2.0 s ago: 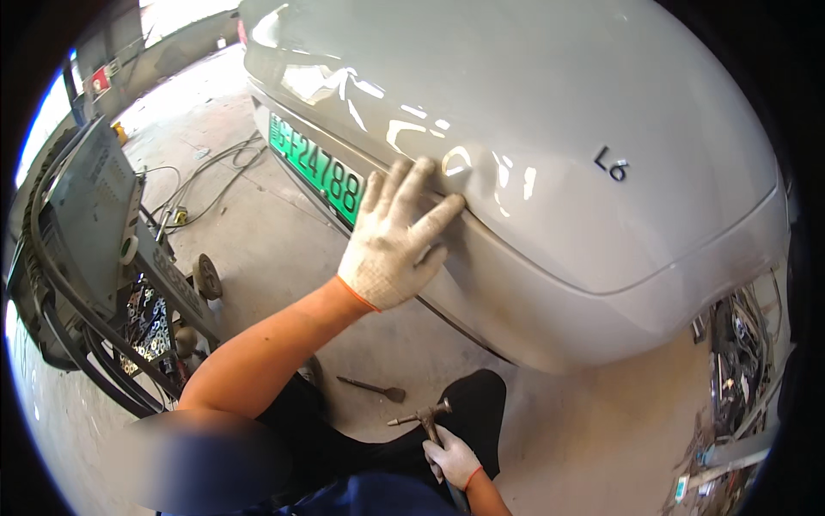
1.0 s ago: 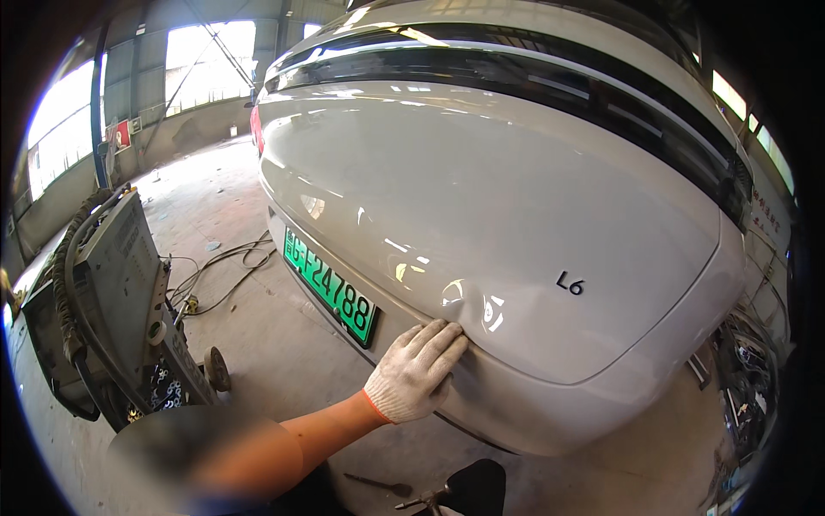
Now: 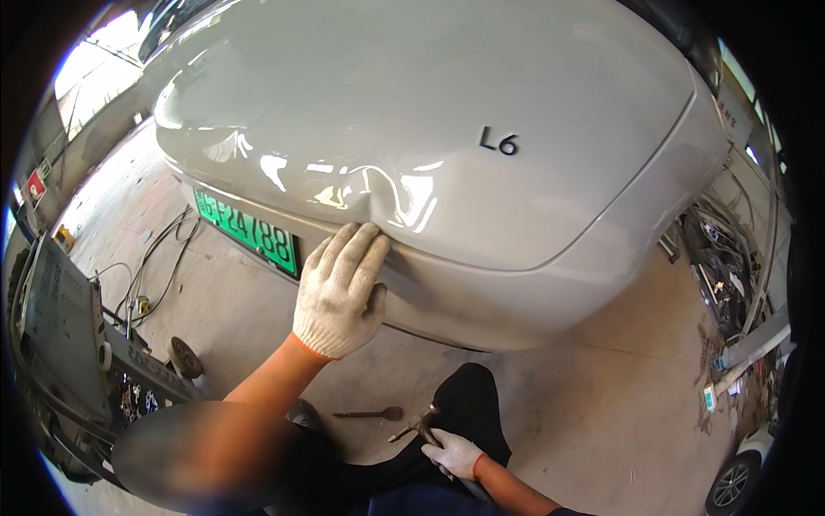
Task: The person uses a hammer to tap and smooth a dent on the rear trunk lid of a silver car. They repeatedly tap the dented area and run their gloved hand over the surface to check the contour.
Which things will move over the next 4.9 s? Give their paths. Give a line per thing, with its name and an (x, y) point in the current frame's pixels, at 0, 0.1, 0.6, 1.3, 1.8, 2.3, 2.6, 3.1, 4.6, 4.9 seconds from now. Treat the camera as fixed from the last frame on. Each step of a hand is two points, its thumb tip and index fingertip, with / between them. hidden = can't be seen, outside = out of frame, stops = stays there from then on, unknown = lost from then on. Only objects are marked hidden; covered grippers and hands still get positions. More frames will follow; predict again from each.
metal body hammer: (425, 433) (425, 432) (426, 431) (428, 430) (431, 432) (430, 430) (434, 430) (437, 431) (334, 289) (253, 187)
left hand: (363, 289)/(385, 237) (362, 289)/(385, 237) (372, 281)/(379, 216) (478, 257)/(472, 169) (459, 279)/(473, 207) (396, 238)/(384, 169) (321, 185)/(284, 139) (280, 170)/(241, 145) (267, 170)/(230, 140) (279, 172)/(234, 144)
right hand: (421, 448)/(426, 450) (421, 448)/(426, 450) (422, 448)/(428, 450) (425, 447)/(431, 451) (429, 449)/(432, 448) (430, 447)/(431, 446) (431, 446)/(432, 445) (433, 445)/(435, 445) (344, 344)/(339, 299) (280, 232)/(268, 173)

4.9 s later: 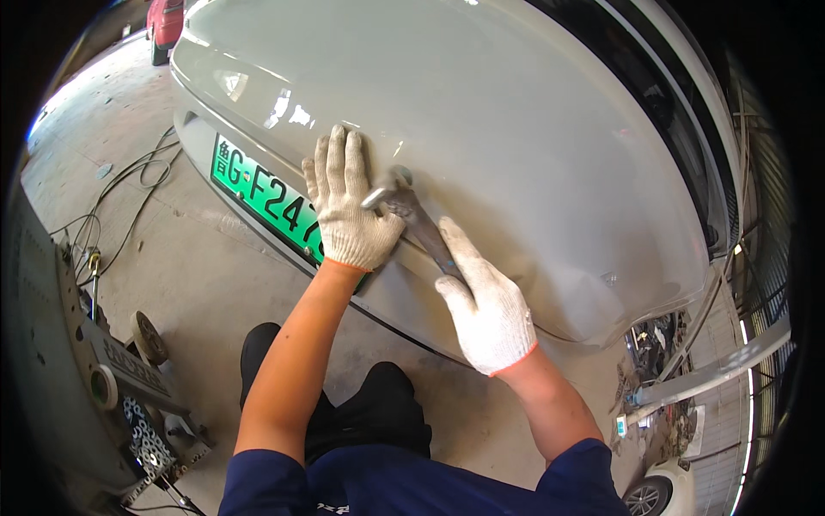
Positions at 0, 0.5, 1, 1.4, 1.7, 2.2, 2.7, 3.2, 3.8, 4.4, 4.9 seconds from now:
metal body hammer: (415, 219) (400, 188) (394, 195) (389, 190) (385, 195) (363, 216) (376, 210) (368, 204) (371, 194) (370, 204) (339, 215)
left hand: (398, 188)/(359, 131) (400, 190)/(356, 136) (400, 194)/(354, 136) (400, 199)/(357, 138) (396, 199)/(356, 139) (401, 196)/(353, 142) (396, 197)/(353, 146) (397, 195)/(346, 140) (385, 196)/(340, 141) (394, 202)/(334, 141) (391, 199)/(329, 141)
right hand: (443, 284)/(451, 220) (410, 267)/(425, 199) (410, 271)/(424, 202) (409, 258)/(425, 193) (404, 271)/(419, 205) (405, 280)/(416, 216) (413, 291)/(416, 229) (409, 279)/(426, 212) (413, 274)/(422, 212) (406, 296)/(411, 229) (406, 290)/(413, 222)

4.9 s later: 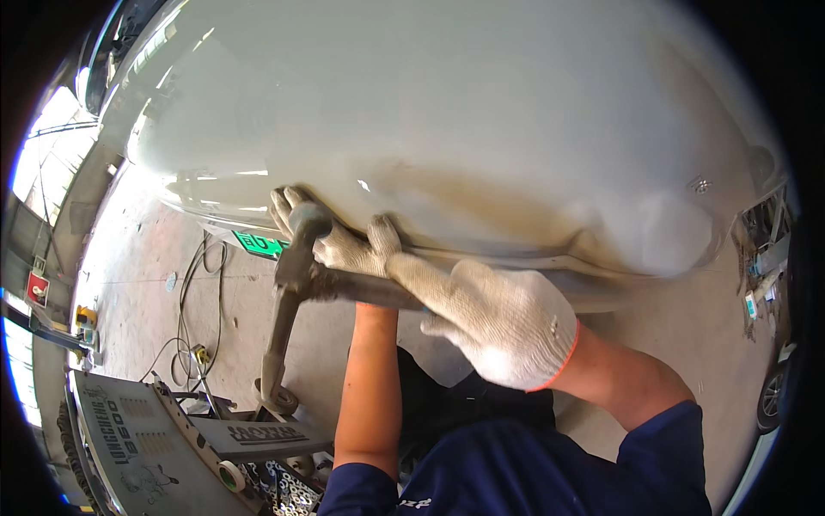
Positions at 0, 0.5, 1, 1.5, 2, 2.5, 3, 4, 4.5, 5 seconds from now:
metal body hammer: (329, 283) (353, 249) (325, 275) (349, 232) (319, 263) (381, 246) (513, 344) (552, 166) (497, 242) (315, 323)
left hand: (394, 209)/(296, 194) (390, 204)/(294, 192) (387, 205)/(297, 193) (393, 205)/(301, 194) (390, 206)/(298, 198) (389, 213)/(316, 194) (451, 222)/(386, 157) (453, 236)/(405, 179) (363, 242)/(326, 205) (372, 363)/(344, 319)
right hand: (444, 314)/(410, 245) (442, 312)/(407, 247) (432, 313)/(397, 241) (433, 295)/(396, 227) (435, 305)/(397, 237) (456, 306)/(442, 245) (504, 382)/(504, 352) (529, 312)/(525, 289) (473, 315)/(478, 291) (373, 353)/(345, 321)

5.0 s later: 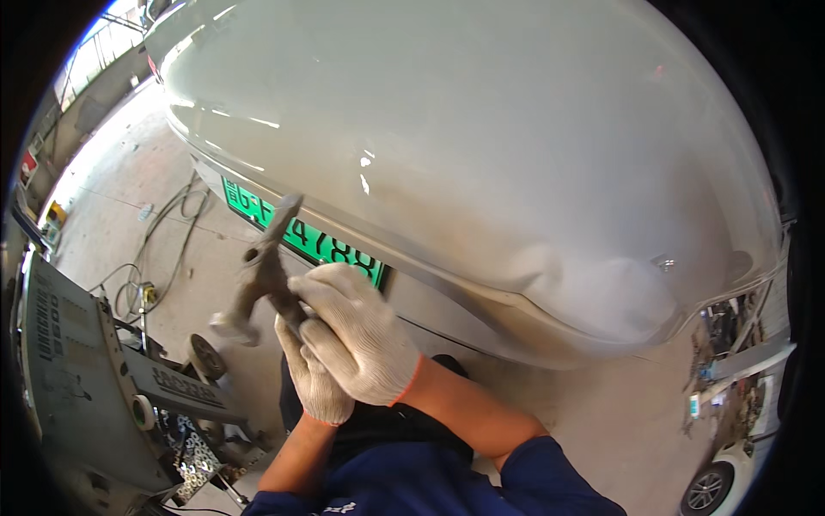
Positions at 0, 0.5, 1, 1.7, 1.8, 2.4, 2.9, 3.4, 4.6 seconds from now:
metal body hammer: (273, 281) (255, 222) (264, 218) (254, 215) (226, 239) (236, 233) (229, 232) (263, 215) (265, 215)
left hand: (314, 336)/(298, 291) (287, 278)/(298, 275) (297, 278)/(301, 281) (285, 274)/(299, 281) (285, 274)/(299, 281) (280, 275)/(295, 287) (288, 270)/(297, 282) (289, 272)/(306, 285) (301, 265)/(308, 279)
right hand: (317, 326)/(302, 286) (396, 406)/(392, 396) (385, 406)/(381, 398) stops

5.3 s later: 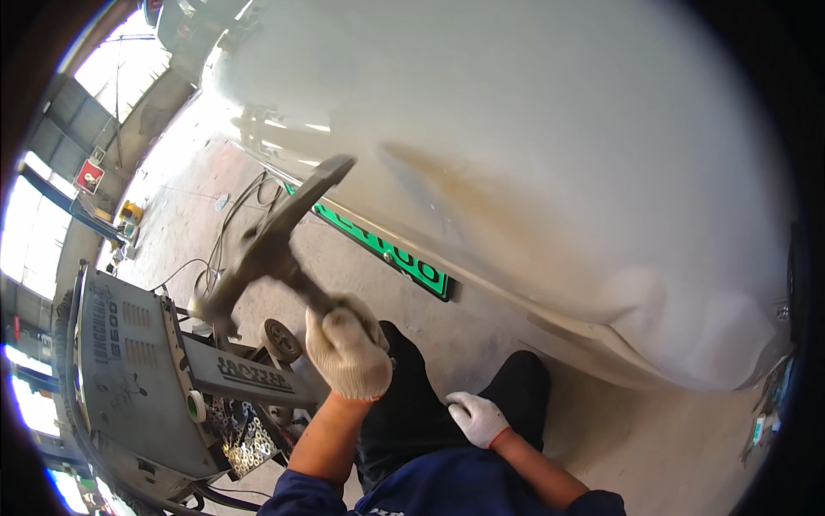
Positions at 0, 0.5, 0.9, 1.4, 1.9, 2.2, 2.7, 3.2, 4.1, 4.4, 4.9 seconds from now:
metal body hammer: (280, 262) (300, 248) (312, 260) (321, 270) (301, 240) (303, 237) (460, 453) (595, 468) (541, 190) (489, 99) (597, 154)
left hand: (328, 306)/(355, 309) (331, 307)/(360, 310) (343, 315)/(368, 320) (349, 316)/(368, 317) (326, 292)/(356, 301) (334, 292)/(359, 304) (498, 414)/(490, 391) (531, 449)/(530, 393) (460, 201)/(357, 137) (468, 200)/(357, 143) (463, 203)/(353, 144)
right hand: (452, 408)/(451, 399) (452, 409)/(450, 400) (453, 409)/(451, 400) (451, 411)/(449, 401) (450, 406)/(448, 396) (451, 407)/(449, 397) (479, 410)/(490, 377) (528, 431)/(546, 406) (566, 322)/(563, 255) (543, 249)/(542, 165) (579, 270)/(578, 200)

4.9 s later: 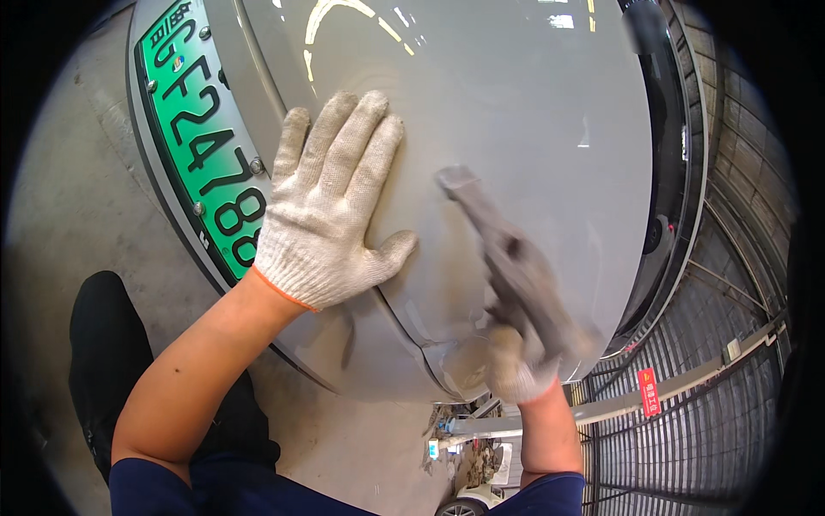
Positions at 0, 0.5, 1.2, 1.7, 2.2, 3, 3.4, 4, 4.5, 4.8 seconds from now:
metal body hammer: (518, 277) (485, 248) (487, 272) (530, 261) (482, 232) (405, 404) (386, 290) (421, 243) (403, 237) (371, 282)
left hand: (393, 230)/(394, 119) (384, 230)/(393, 119) (383, 226)/(390, 117) (379, 228)/(387, 116) (371, 224)/(381, 111) (381, 264)/(432, 200) (370, 210)/(384, 126) (370, 206)/(370, 124) (328, 203)/(330, 141) (356, 208)/(374, 130)
right hand: (466, 317)/(484, 284) (470, 312)/(476, 284) (461, 319)/(468, 291) (477, 309)/(483, 279) (463, 298)/(477, 280) (374, 425)/(359, 414) (387, 350)/(409, 322) (429, 329)/(459, 310) (419, 325)/(452, 310) (421, 332)/(449, 318)

